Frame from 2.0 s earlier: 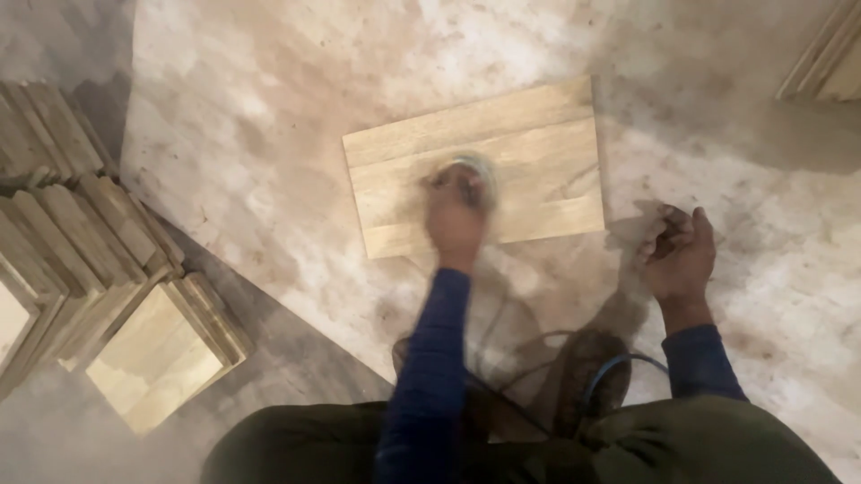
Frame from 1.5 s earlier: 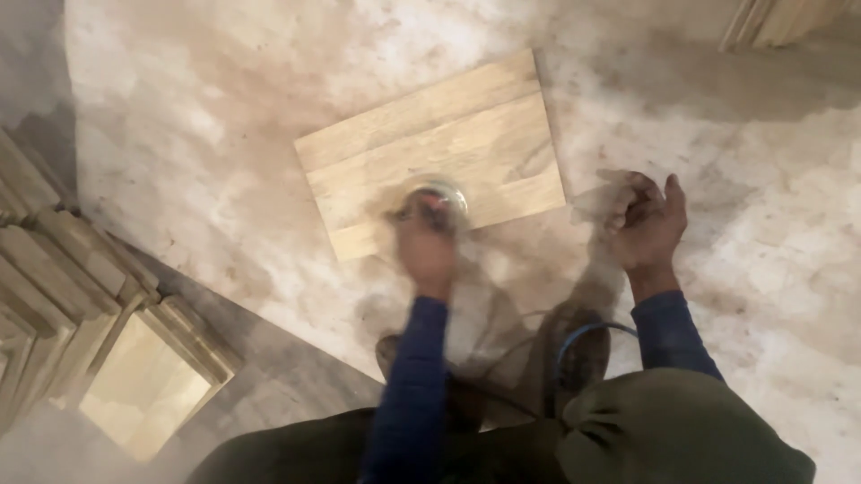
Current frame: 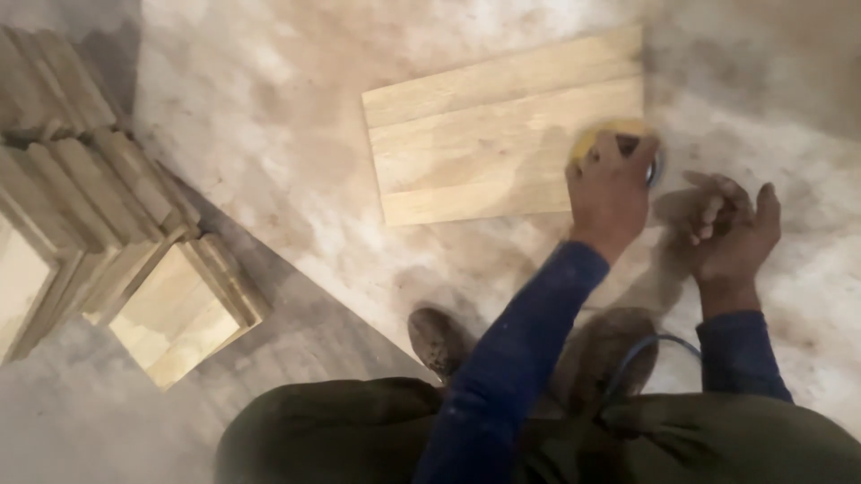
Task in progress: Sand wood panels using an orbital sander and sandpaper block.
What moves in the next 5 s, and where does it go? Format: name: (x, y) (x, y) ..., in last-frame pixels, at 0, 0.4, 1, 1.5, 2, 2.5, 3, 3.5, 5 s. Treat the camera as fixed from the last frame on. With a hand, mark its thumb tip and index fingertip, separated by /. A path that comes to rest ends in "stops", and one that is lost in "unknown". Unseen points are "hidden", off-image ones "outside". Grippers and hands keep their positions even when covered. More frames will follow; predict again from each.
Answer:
yellow and orange orbital sander: (618, 156) (428, 121) (367, 151) (527, 53) (610, 186) (542, 64) (368, 147) (578, 104) (538, 187)
left hand: (637, 176)/(646, 142) (443, 120)/(412, 100) (371, 139)/(345, 135) (536, 40)/(522, 14) (631, 195)/(646, 176) (567, 65)/(555, 31) (372, 129)/(351, 125) (596, 107)/(596, 84) (565, 204)/(554, 172)
right hand: (771, 190)/(723, 196) (598, 209)/(599, 179) (593, 120)/(636, 75) (701, 132)/(722, 101) (812, 130)/(795, 110) (802, 112)/(792, 97) (784, 110)/(775, 100) (790, 109)/(780, 92) (817, 101)/(769, 87)

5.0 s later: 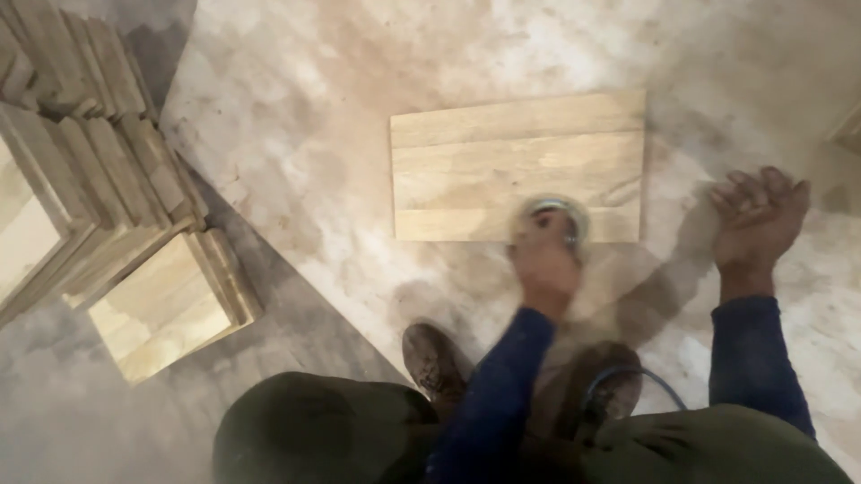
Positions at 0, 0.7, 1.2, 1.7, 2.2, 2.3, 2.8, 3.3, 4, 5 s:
light wooden panel door: (518, 171) (518, 171) (518, 171) (518, 171) (518, 171) (522, 165) (501, 197) (457, 156) (555, 158) (555, 158)
yellow and orange orbital sander: (552, 225) (405, 125) (433, 234) (573, 234) (401, 223) (374, 224) (348, 242) (345, 243) (349, 242) (443, 107)
left hand: (575, 245)/(569, 213) (413, 127)/(392, 117) (447, 231)/(423, 223) (590, 250)/(590, 222) (410, 225)/(381, 212) (385, 225)/(355, 215) (367, 240)/(328, 228) (359, 240)/(324, 229) (353, 237)/(320, 230) (451, 98)/(432, 91)
right hand: (811, 189)/(769, 170) (782, 181)/(756, 177) (763, 183)/(747, 176) (763, 186)/(744, 180) (651, 179)/(672, 172) (633, 183)/(662, 171) (583, 200)/(589, 200) (534, 252)/(538, 213) (681, 221)/(727, 187) (708, 192)/(712, 187)

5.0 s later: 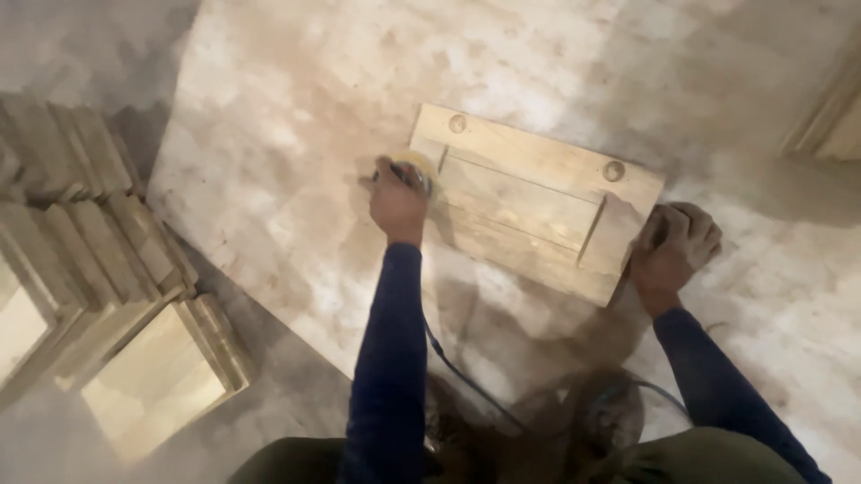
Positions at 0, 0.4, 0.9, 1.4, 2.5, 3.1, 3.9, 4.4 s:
yellow and orange orbital sander: (406, 176) (516, 137) (591, 197) (542, 181) (571, 219) (592, 247) (611, 200) (604, 228)
left hand: (412, 168)/(394, 163) (526, 130)/(512, 108) (615, 209)/(615, 179) (560, 183)/(551, 165) (585, 228)/(588, 204) (601, 265)/(614, 234) (621, 215)/(627, 183) (618, 240)/(622, 218)
right hand: (656, 219)/(658, 214) (659, 223)/(666, 217) (701, 237)/(704, 222) (704, 238)/(701, 227) (703, 241)/(696, 231) (701, 240)/(696, 231) (711, 240)/(709, 230) (748, 246)/(746, 230)

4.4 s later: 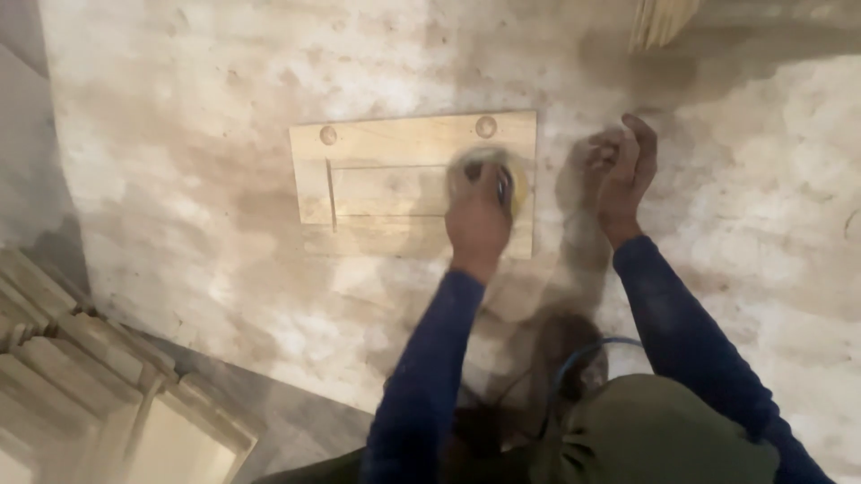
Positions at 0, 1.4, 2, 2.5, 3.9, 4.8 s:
yellow and orange orbital sander: (490, 181) (438, 140) (258, 176) (276, 208) (282, 237) (319, 173)
left hand: (507, 187)/(501, 165) (476, 144)/(461, 111) (295, 175)/(268, 170) (355, 200)/(327, 185) (328, 220)/(296, 210) (374, 153)/(345, 136)
right hand: (628, 138)/(623, 123) (623, 134)/(622, 120) (518, 174)/(517, 162) (473, 180)/(466, 163) (476, 198)/(470, 173) (481, 213)/(489, 197)

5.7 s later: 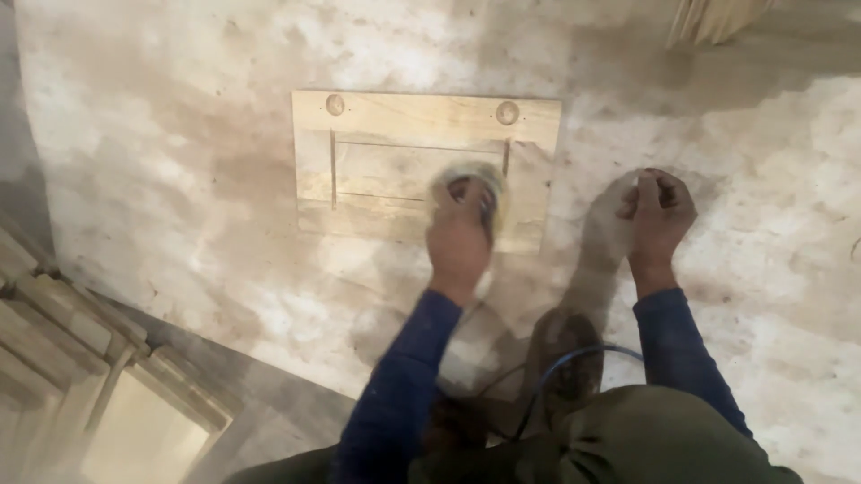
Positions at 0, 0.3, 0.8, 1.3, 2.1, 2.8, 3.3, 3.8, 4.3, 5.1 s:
light wooden panel door: (422, 169) (422, 169) (422, 169) (422, 169) (412, 202) (433, 233) (477, 172) (489, 139) (480, 137) (483, 140)
yellow and orange orbital sander: (470, 196) (497, 137) (472, 219) (277, 250) (291, 320) stops
left hand: (491, 208)/(487, 179) (515, 147)/(515, 111) (488, 244)/(490, 215) (291, 241)/(262, 237) (352, 234)/(324, 250) (365, 223)/(395, 208) (347, 217)/(376, 198) (548, 227)/(554, 225) (537, 229)/(536, 220) (534, 230)/(528, 228)
right hand: (646, 175)/(643, 173) (649, 171)/(647, 171) (644, 167)/(643, 168) (591, 181)/(600, 178) (503, 227)/(496, 216) (536, 369)/(488, 385) (599, 259)/(611, 215) (604, 231)/(599, 206) (594, 234)/(598, 204) (595, 232)/(601, 203)

